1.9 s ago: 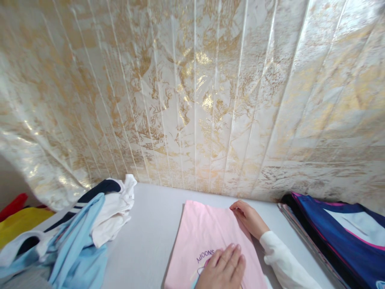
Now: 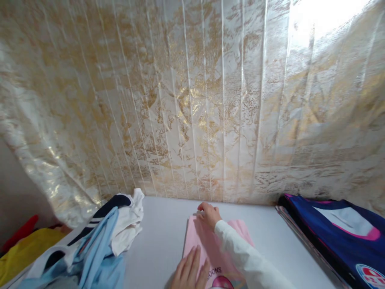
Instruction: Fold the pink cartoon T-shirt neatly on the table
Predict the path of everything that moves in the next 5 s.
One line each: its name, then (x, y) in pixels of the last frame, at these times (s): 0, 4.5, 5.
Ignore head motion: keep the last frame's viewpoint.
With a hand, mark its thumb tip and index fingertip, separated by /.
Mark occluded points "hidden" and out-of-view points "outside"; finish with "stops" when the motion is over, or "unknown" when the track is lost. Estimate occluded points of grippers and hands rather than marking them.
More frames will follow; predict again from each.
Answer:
left hand: (205, 280)/(211, 259) (236, 285)/(238, 263) (212, 246)/(208, 223)

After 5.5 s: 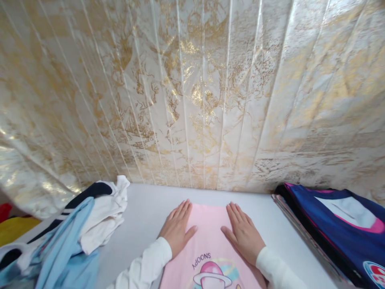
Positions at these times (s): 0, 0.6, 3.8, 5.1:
right hand: (222, 225)/(227, 206) (211, 286)/(210, 246) (234, 207)/(228, 200) (220, 224)/(224, 205)

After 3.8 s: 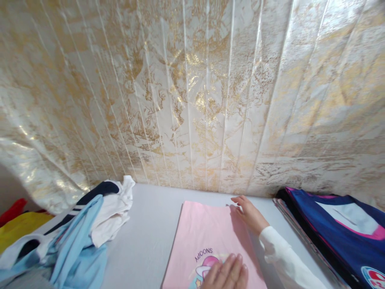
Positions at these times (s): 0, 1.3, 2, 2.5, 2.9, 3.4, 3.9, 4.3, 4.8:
pink Snoopy T-shirt: hidden (212, 240) (211, 241) (212, 242) (225, 245) (248, 254) (222, 255) (227, 252) (223, 253)
right hand: (235, 210)/(229, 203) (221, 226)/(225, 208) (222, 259)/(221, 232) (235, 211)/(238, 213) (244, 210)/(243, 206) (215, 184)/(217, 180) (253, 258)/(242, 239) (259, 224)/(254, 219) (251, 220)/(252, 224)

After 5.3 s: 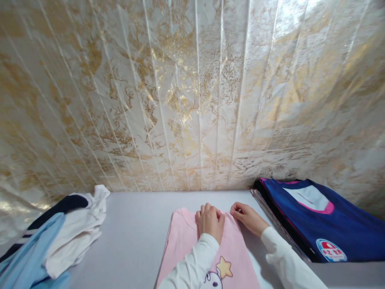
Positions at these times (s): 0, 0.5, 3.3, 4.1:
pink Snoopy T-shirt: (206, 247) (205, 249) (201, 258) (200, 253)
left hand: (222, 214)/(221, 217) (219, 214)/(218, 215) outside/(176, 284) (188, 241)/(182, 218)
right hand: (231, 212)/(232, 215) (233, 211)/(230, 207) (172, 212)/(170, 215) (211, 239)/(212, 217)

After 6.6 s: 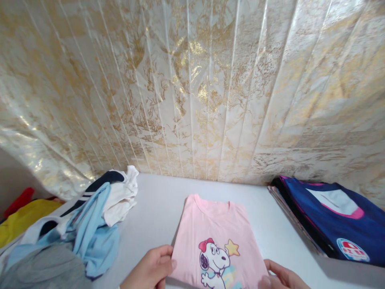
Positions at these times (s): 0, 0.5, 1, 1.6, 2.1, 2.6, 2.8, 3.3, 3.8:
pink Snoopy T-shirt: (217, 239) (217, 241) (217, 242) (215, 241) (213, 241) (210, 240) (211, 238) (211, 240) (210, 234)

